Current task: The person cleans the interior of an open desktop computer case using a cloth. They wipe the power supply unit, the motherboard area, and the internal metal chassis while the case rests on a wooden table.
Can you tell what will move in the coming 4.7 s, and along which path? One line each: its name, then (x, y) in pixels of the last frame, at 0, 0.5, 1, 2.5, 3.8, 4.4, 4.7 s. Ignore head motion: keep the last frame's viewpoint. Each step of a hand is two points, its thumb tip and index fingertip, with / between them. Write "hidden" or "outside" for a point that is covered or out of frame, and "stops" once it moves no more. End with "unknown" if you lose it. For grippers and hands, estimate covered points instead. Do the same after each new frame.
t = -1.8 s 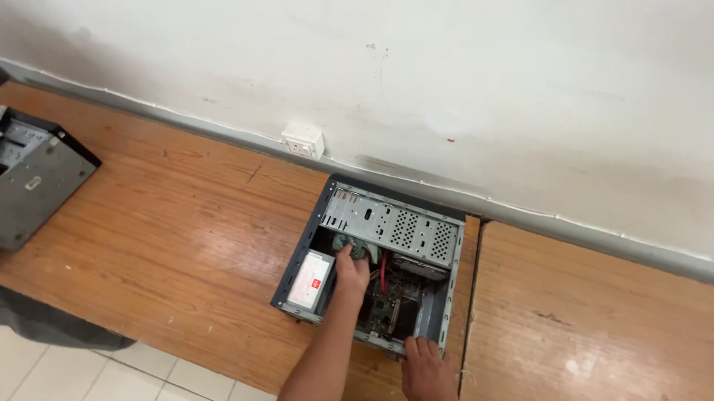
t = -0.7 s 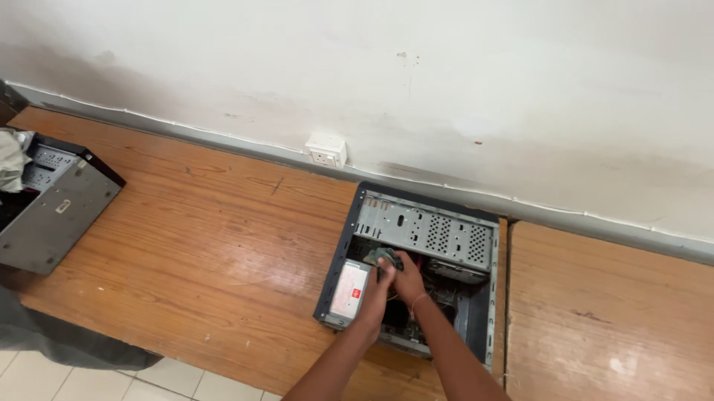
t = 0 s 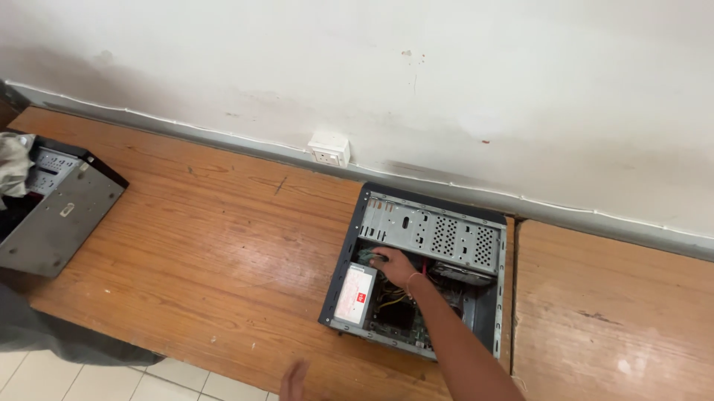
left hand: (326, 385)/(304, 363) (375, 364)/(365, 313) (379, 364)/(370, 314) (382, 365)/(373, 313) (381, 358)/(373, 310) stops
right hand: (370, 261)/(371, 253) (372, 263)/(369, 259) (367, 262)/(364, 257) (366, 258)/(363, 249) (363, 250)/(360, 248) (378, 248)/(373, 241) (365, 249)/(362, 241)

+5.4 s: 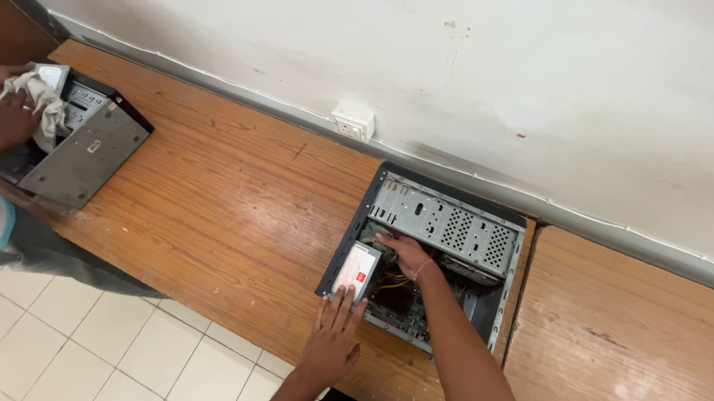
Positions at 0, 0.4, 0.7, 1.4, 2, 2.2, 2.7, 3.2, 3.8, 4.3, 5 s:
green cleaning cloth: (375, 235) (378, 236) (377, 238) (391, 247) (392, 257) (386, 275) (396, 260) (391, 275) (388, 282) (387, 288) (384, 288)
right hand: (378, 236)/(374, 229) (368, 242)/(376, 233) (379, 242)/(378, 231) (390, 249)/(396, 241) (392, 251)/(402, 245) (382, 268)/(397, 259) (393, 256)/(402, 250) (380, 279)/(390, 266) (382, 278)/(386, 263) (379, 282)/(384, 274) (377, 290)/(390, 275)

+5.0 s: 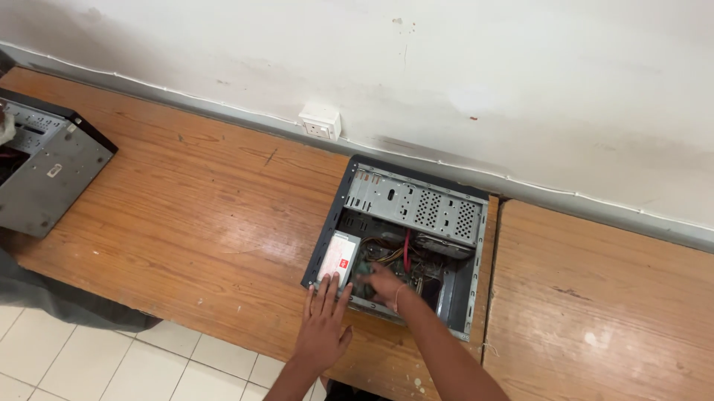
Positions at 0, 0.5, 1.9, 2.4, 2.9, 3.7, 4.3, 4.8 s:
green cleaning cloth: (364, 275) (373, 247) (367, 266) (374, 244) (371, 254) (376, 243) (377, 239) (370, 265)
left hand: (351, 328)/(347, 282) (352, 329)/(348, 282) (354, 326)/(350, 281) (359, 323)/(353, 281) (364, 320)/(353, 278) (361, 323)/(353, 280) (356, 327)/(352, 282) (349, 330)/(351, 284)
right hand: (357, 277)/(368, 263) (367, 246)/(368, 241) (362, 262)/(364, 256) (371, 239)/(376, 234) (368, 248)/(371, 242) (375, 240)/(386, 233) (377, 236)/(382, 231) (370, 255)/(370, 254)

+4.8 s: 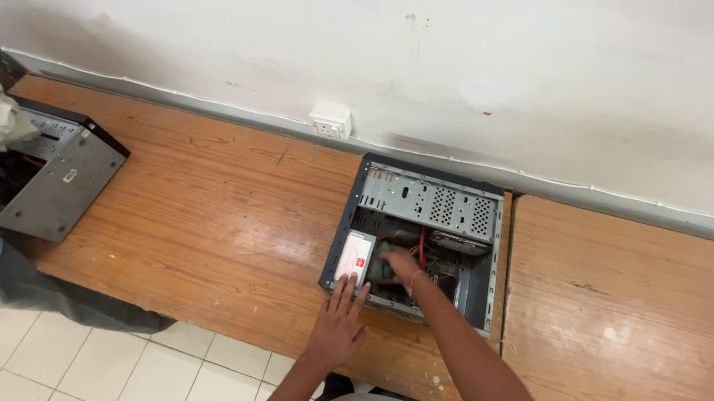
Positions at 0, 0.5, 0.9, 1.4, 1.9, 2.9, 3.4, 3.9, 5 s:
green cleaning cloth: (382, 263) (382, 277) (386, 240) (379, 254) (381, 264) (385, 245) (383, 258) (388, 240) (383, 267)
right hand: (381, 253)/(381, 252) (375, 268)/(372, 270) (383, 237)/(385, 228) (375, 249)/(378, 242) (374, 263)/(379, 255) (382, 245)/(385, 237) (380, 253)/(387, 244) (384, 240)/(392, 232) (375, 262)/(378, 259)

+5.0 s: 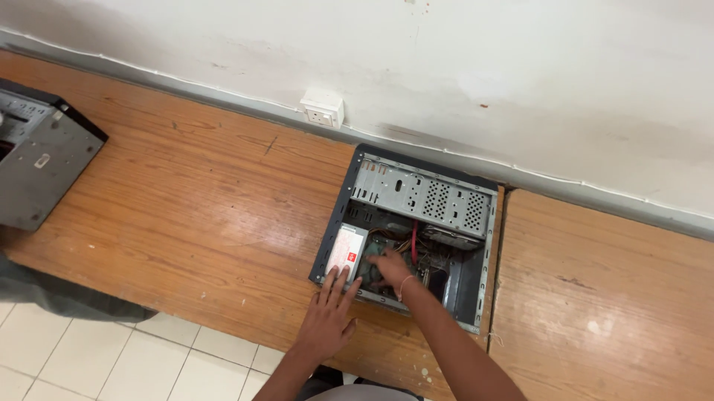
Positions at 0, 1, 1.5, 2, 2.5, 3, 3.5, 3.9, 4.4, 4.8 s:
green cleaning cloth: (375, 261) (377, 235) (378, 245) (377, 251) (374, 262) (373, 258) (372, 266) (376, 256) (378, 242) (372, 270)
left hand: (354, 321)/(357, 276) (364, 320)/(359, 279) (363, 320)/(358, 279) (361, 321)/(360, 278) (342, 320)/(359, 280) (343, 324)/(356, 282) (347, 325)/(355, 280) (352, 328)/(356, 282) (358, 325)/(357, 283) (368, 308)/(353, 279)
right hand: (368, 256)/(370, 252) (375, 231)/(388, 224) (373, 242)/(375, 235) (370, 249)/(375, 240) (368, 255)/(374, 249) (369, 253)/(376, 244) (366, 255)/(371, 253) (372, 252)/(370, 249) (375, 242)/(384, 232) (367, 269)/(375, 256)

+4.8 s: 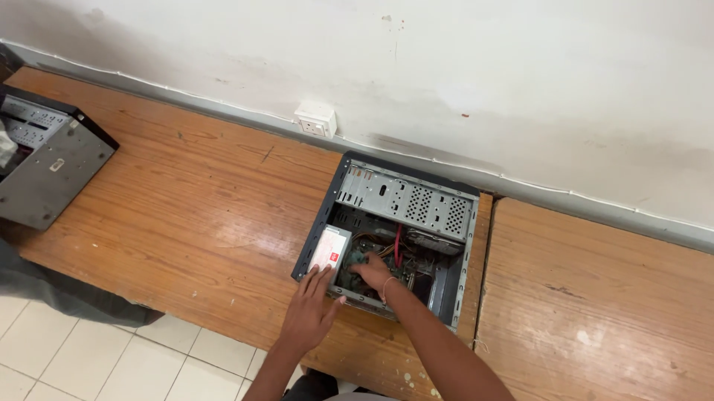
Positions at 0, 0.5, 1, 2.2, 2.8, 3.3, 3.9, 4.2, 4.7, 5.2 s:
green cleaning cloth: (356, 268) (379, 282) (347, 276) (423, 296) (425, 291) (433, 264) (434, 305) (432, 273) (435, 299) (439, 258)
left hand: (342, 298)/(330, 271) (333, 309)/(330, 271) (322, 310)/(324, 270) (420, 306)/(425, 292) (432, 290)/(433, 275) (439, 279)/(434, 257) (423, 321)/(433, 289) (432, 293)/(438, 253) (425, 318)/(438, 275) (438, 277)/(431, 255)
right hand: (350, 266)/(360, 256) (382, 288)/(377, 270) (344, 289)/(346, 274) (432, 309)/(442, 298) (435, 318)/(447, 308) (437, 319)/(446, 313) (402, 317)/(440, 331) (395, 308)/(438, 327) (398, 308)/(445, 329) (395, 313)/(441, 328)

